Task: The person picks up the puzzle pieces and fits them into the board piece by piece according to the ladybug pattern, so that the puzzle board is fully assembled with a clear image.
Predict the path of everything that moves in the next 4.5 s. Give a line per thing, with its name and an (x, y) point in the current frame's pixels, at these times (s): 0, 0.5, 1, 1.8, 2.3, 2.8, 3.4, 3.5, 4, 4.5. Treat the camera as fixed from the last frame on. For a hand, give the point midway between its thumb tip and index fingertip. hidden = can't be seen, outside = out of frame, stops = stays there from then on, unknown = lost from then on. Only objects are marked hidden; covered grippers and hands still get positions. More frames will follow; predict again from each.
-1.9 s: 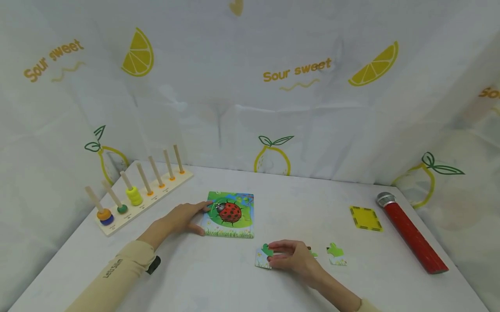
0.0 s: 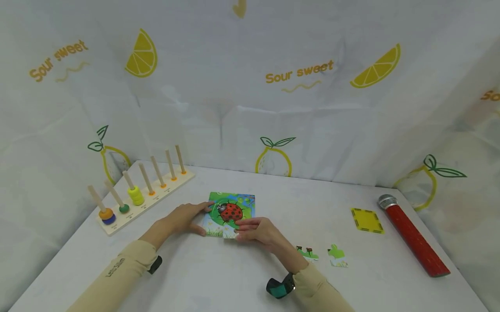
dark green and white puzzle piece: (230, 230) (220, 227) (216, 226) stops
right hand: (242, 231) (232, 227) (227, 226) stops

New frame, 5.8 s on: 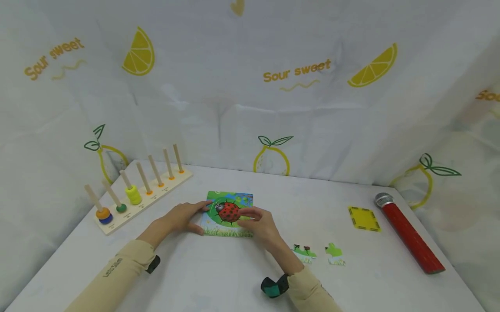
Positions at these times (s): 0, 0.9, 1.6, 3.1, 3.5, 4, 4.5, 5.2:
puzzle piece with ladybug legs: (305, 253) (305, 253) (303, 253) (240, 224) (233, 224) (227, 227) stops
right hand: (245, 218) (311, 241) (313, 255) (252, 224) (245, 222) (238, 223) stops

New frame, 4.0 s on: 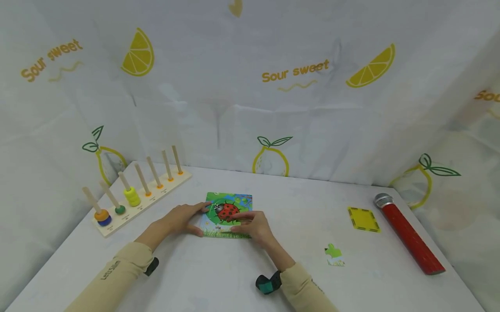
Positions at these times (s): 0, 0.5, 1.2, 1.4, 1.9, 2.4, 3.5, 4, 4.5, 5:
right hand: (238, 224) (235, 226) (236, 226) (237, 225) (244, 225) (269, 221) (333, 230) (347, 251) (344, 257) (344, 254)

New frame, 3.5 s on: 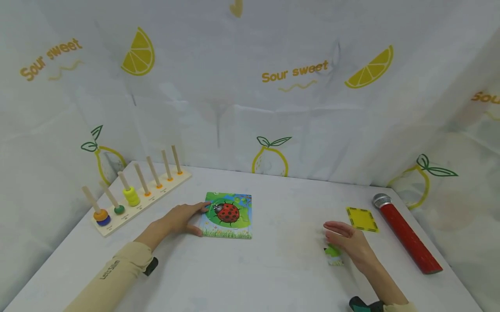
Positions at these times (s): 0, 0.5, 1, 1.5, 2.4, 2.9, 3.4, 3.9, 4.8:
light green and white puzzle piece: (334, 255) (333, 255) (333, 254) (332, 250) (307, 236) (289, 232) (273, 228) (254, 226) (242, 225)
right hand: (332, 230) (345, 251) (343, 256) (343, 254) (315, 239) (297, 234) (282, 230) (264, 227) (249, 227)

